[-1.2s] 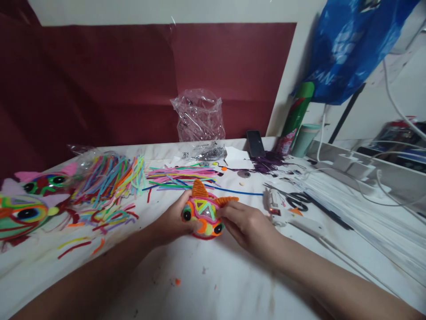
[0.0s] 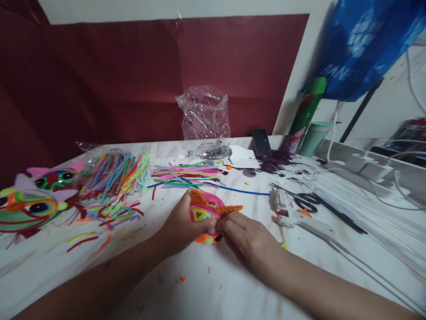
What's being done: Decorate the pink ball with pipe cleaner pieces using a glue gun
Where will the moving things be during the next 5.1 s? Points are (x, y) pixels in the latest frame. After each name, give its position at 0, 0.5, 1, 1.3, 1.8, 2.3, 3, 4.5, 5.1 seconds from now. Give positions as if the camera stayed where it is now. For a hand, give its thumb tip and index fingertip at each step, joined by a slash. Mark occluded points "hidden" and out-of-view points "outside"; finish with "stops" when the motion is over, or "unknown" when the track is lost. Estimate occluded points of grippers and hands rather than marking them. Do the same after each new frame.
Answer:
left hand: (219, 222)/(207, 201) (216, 218)/(206, 200) (214, 214)/(205, 199) (214, 213)/(204, 198) (214, 214)/(204, 199) (213, 216)/(203, 200) (216, 218)/(205, 198) (220, 221)/(206, 199) (223, 234)/(207, 196)
right hand: (224, 231)/(217, 235) (225, 231)/(214, 233) (224, 229)/(218, 232) (228, 230)/(217, 232) (227, 237)/(214, 230) (226, 235)/(214, 230) (231, 218)/(223, 226) (222, 222)/(227, 225) (223, 222)/(228, 225)

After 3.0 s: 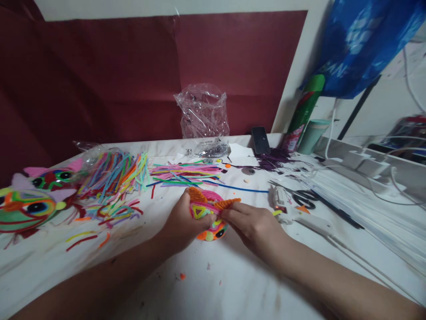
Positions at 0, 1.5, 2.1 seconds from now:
left hand: (215, 216)/(204, 196) (219, 218)/(205, 197) (222, 231)/(206, 194)
right hand: (230, 215)/(223, 223) (221, 219)/(227, 222) (223, 220)/(227, 223)

